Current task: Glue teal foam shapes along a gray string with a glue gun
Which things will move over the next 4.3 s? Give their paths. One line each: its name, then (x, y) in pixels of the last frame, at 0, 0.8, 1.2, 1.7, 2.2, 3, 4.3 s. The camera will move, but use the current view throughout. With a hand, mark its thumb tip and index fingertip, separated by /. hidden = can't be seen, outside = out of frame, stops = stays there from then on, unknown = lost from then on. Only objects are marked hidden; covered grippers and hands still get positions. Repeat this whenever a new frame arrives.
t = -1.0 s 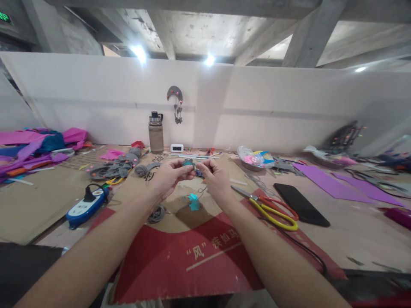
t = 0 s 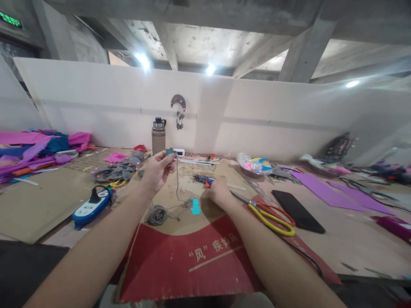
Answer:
blue glue gun: (207, 181) (207, 156) (201, 160) (199, 162) (199, 162) hidden (197, 182)
teal foam shape: (170, 152) (170, 156) (169, 156) (169, 156) (169, 156) (166, 155) (189, 166)
gray string: (177, 181) (176, 181) (175, 181) (175, 181) (174, 181) (174, 179) (201, 199)
left hand: (176, 156)/(173, 156) (175, 158)/(173, 160) (175, 157)/(173, 159) (175, 158)/(173, 159) (174, 158)/(172, 159) (173, 156)/(170, 158) (193, 169)/(193, 170)
right hand: (208, 187)/(211, 189) (203, 172)/(204, 164) (200, 175)/(197, 169) stops

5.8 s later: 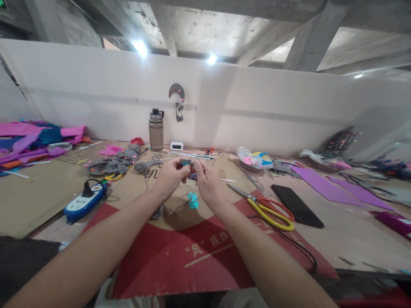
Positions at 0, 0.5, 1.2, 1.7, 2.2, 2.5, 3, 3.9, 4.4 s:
gray string: (185, 198) (185, 198) (201, 193) (201, 194) (200, 194) (199, 194) (199, 193) (197, 187) (186, 177)
left hand: (191, 167)/(192, 168) (189, 166)/(190, 168) (194, 166)/(196, 165) (194, 166)/(193, 163) (196, 168)/(196, 167) (193, 168)/(192, 169) (192, 165)/(188, 165) (190, 160)/(190, 162) (181, 155)/(181, 157)
right hand: (196, 161)/(192, 172) (193, 165)/(192, 173) (196, 164)/(196, 171) (196, 163)/(197, 170) (197, 166)/(198, 170) (196, 168)/(193, 170) (196, 167)/(194, 166) (202, 164)/(196, 163) (206, 161)/(200, 162)

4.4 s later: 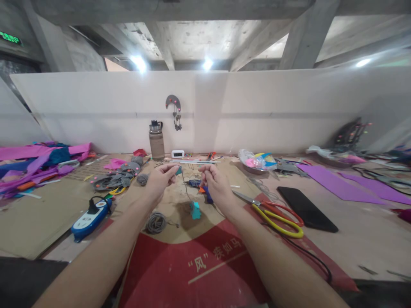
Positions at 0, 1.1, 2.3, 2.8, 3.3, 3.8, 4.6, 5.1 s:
blue glue gun: (204, 187) (204, 187) (204, 187) (204, 187) (201, 178) (198, 172) (194, 161) (193, 162)
teal foam shape: (178, 170) (187, 177) (192, 179) (185, 174) (172, 167) stops
gray string: (186, 187) (185, 192) (183, 198) (182, 192) (179, 187) (179, 183) stops
left hand: (180, 166)/(181, 167) (187, 173)/(186, 176) (186, 170)/(191, 177) (184, 172)/(182, 174) (171, 165)/(170, 166) stops
right hand: (205, 170)/(199, 171) (193, 175)/(194, 181) (195, 176)/(196, 179) (190, 181)/(191, 177) (203, 175)/(205, 186) unknown

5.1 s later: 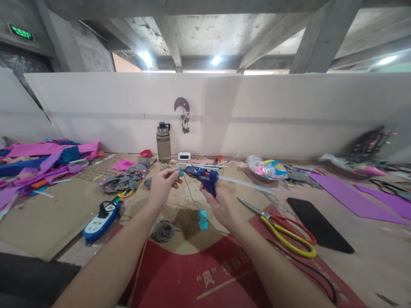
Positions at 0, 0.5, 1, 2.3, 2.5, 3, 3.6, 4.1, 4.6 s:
blue glue gun: (206, 176) (205, 177) (204, 178) (222, 193) (222, 193) (222, 193) (222, 193) hidden hidden
teal foam shape: (181, 173) (180, 172) (181, 173) (187, 176) (188, 177) (191, 179) (191, 182) (199, 183) (198, 186)
gray string: (190, 192) (189, 191) (189, 191) (191, 200) (192, 198) (194, 201) (194, 202) (192, 187) (189, 184)
left hand: (181, 171)/(180, 173) (180, 171)/(179, 172) (181, 171)/(180, 173) (186, 176)/(186, 174) (186, 175)/(186, 173) (189, 178)/(190, 177) (190, 180)/(191, 181) (192, 178)/(195, 180) (185, 178)/(182, 186)
right hand: (205, 189)/(202, 186) (205, 190)/(202, 187) (204, 190)/(201, 186) (188, 185)/(194, 176) (193, 181)/(192, 182) (196, 179)/(196, 182) (195, 180)/(194, 181) (203, 179)/(203, 183) (202, 183)/(203, 186)

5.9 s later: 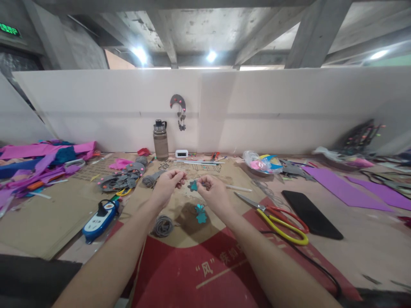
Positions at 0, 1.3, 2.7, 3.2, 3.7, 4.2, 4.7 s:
gray string: (187, 181) (185, 179) (190, 200) (190, 201) (182, 225) stops
left hand: (186, 173)/(186, 177) (182, 173)/(182, 172) (192, 183)/(192, 182) (195, 187)/(193, 186) (196, 190)/(194, 194) (194, 186)/(192, 184) (194, 185)/(191, 187)

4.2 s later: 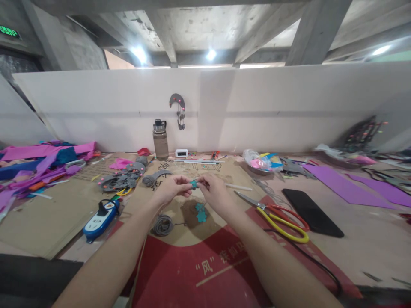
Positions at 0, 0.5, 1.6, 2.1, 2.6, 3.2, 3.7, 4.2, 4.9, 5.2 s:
right hand: (199, 184)/(197, 185) (198, 184)/(196, 184) (198, 184)/(197, 186) (200, 180)/(200, 188) (199, 180)/(200, 190) (197, 181)/(199, 193) (196, 185)/(196, 191) (198, 184)/(201, 191) (199, 182)/(199, 185) (199, 182)/(199, 179)

